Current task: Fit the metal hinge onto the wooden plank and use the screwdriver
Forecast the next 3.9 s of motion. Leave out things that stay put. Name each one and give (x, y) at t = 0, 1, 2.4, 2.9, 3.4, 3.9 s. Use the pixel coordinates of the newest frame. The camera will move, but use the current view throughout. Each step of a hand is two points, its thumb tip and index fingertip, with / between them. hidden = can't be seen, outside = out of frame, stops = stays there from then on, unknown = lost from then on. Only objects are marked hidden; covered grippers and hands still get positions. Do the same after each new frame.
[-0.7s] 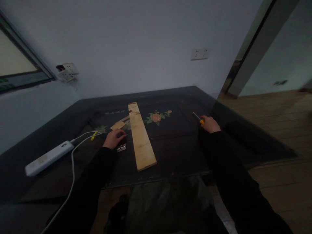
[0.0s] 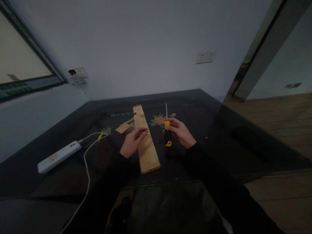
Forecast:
yellow and black screwdriver: (167, 125) (118, 121) (122, 123) (123, 122) (122, 125) (122, 125)
left hand: (146, 133)/(147, 130) (122, 123)/(122, 124) (122, 124)/(120, 122) (123, 121)/(124, 119) (166, 172)/(169, 156) (164, 157)/(166, 146)
right hand: (167, 126)/(165, 121) (173, 128)/(172, 130) (172, 130)/(171, 132) (170, 132)/(168, 133) (164, 143)/(163, 143) (166, 140)/(165, 141)

